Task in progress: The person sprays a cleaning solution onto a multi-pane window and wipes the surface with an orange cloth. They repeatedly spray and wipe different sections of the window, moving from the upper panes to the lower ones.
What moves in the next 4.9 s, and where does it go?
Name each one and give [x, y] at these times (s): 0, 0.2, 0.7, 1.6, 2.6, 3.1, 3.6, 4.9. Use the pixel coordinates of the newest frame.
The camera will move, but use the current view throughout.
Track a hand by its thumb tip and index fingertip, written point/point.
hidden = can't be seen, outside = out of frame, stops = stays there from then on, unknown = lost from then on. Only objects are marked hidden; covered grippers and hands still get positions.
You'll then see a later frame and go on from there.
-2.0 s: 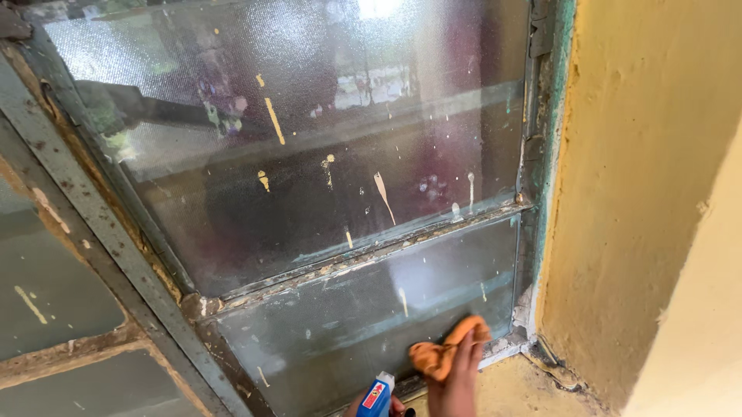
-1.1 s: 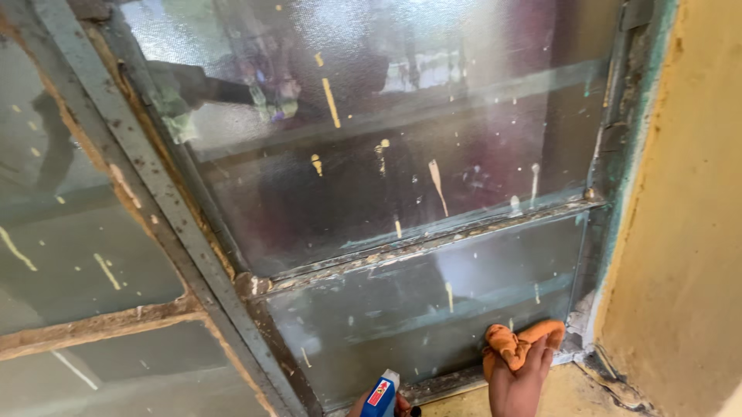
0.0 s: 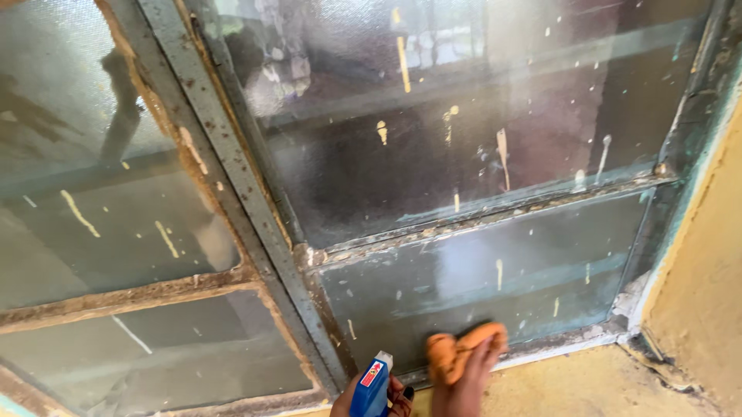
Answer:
orange cloth: [464, 350] [483, 346] [442, 358] [381, 370] [455, 349] [438, 337] [363, 348] [349, 334]
blue spray bottle: [371, 388] [357, 397] [333, 408] [334, 405] [342, 397] [346, 391] [352, 395] [331, 394]
left hand: [380, 368]/[391, 389] [365, 372]/[378, 394] [342, 381]/[354, 403] [352, 383]/[363, 406] [352, 375]/[366, 401] [355, 371]/[369, 394] [357, 375]/[371, 399] [351, 368]/[362, 397]
right hand: [446, 355]/[488, 330] [459, 357]/[506, 337] [426, 372]/[470, 349] [371, 379]/[393, 345] [433, 373]/[458, 331] [434, 360]/[446, 317] [380, 363]/[379, 335] [353, 364]/[342, 329]

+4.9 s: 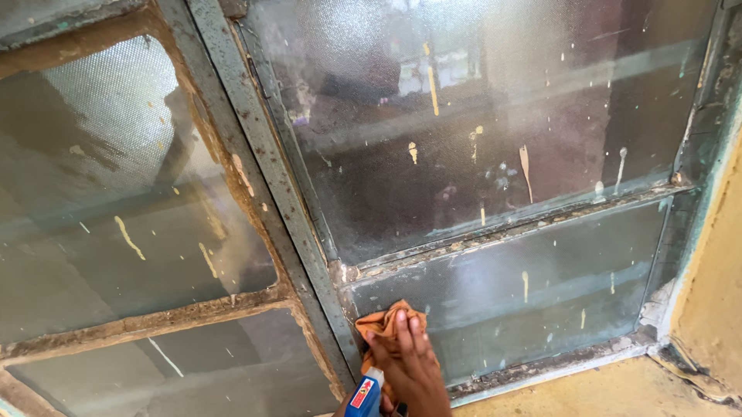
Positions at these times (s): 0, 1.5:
orange cloth: [390, 329] [479, 294]
right hand: [394, 359]/[384, 323] [468, 334]/[478, 268]

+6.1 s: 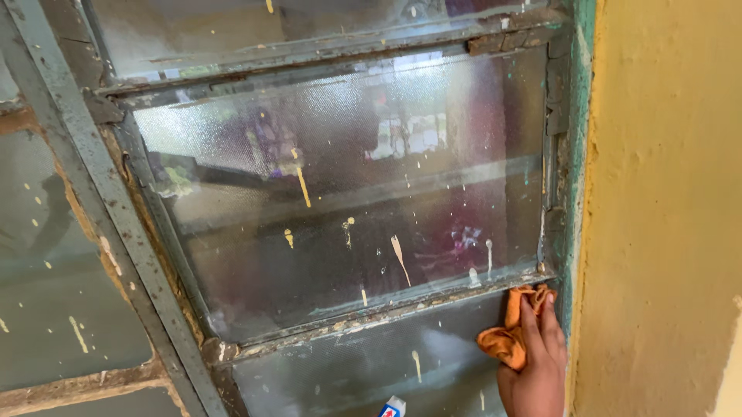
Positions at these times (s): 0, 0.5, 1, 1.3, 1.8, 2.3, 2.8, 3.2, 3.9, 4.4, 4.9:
orange cloth: [515, 326] [527, 331] [515, 334] [480, 347] [489, 341] [454, 357] [436, 356] [480, 351] [382, 385] [356, 393] [341, 389]
blue spray bottle: hidden hidden hidden hidden [357, 412] [322, 409] [325, 407] outside outside outside outside
right hand: [512, 362]/[526, 302] [522, 364]/[534, 309] [514, 376]/[519, 315] [490, 381]/[485, 323] [498, 380]/[495, 317] [457, 387]/[459, 333] [438, 385]/[440, 337] [470, 379]/[479, 331] outside/[379, 361] outside/[353, 362] outside/[331, 369]

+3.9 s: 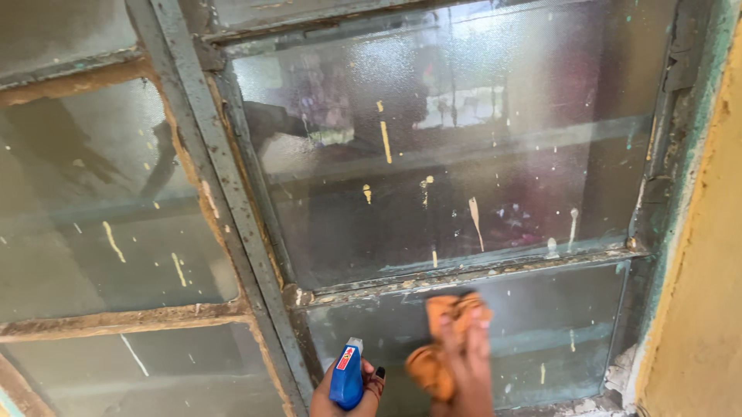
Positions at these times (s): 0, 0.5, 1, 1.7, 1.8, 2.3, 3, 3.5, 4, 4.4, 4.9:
orange cloth: [448, 342] [423, 345] [409, 339] [350, 351] [339, 352] [325, 350] [376, 360] [359, 382] [337, 380] [461, 387] outside
blue spray bottle: [347, 375] [314, 388] [300, 383] [286, 386] [281, 389] [273, 395] [272, 405] [277, 410] [295, 402] [309, 399] [315, 412]
left hand: [368, 373]/[361, 355] [340, 385]/[330, 362] [326, 385]/[322, 367] [308, 389]/[304, 365] [300, 387]/[299, 365] [276, 381]/[286, 369] [272, 389]/[286, 380] [275, 393]/[286, 387] [309, 397]/[310, 379] [324, 397]/[325, 377] [342, 414]/[335, 386]
right hand: [442, 382]/[447, 319] [406, 371]/[422, 317] [399, 374]/[402, 319] [348, 389]/[350, 337] [350, 386]/[354, 336] [318, 400]/[317, 342] [368, 404]/[375, 345] [371, 407]/[371, 364] outside/[357, 382] outside/[415, 391] outside

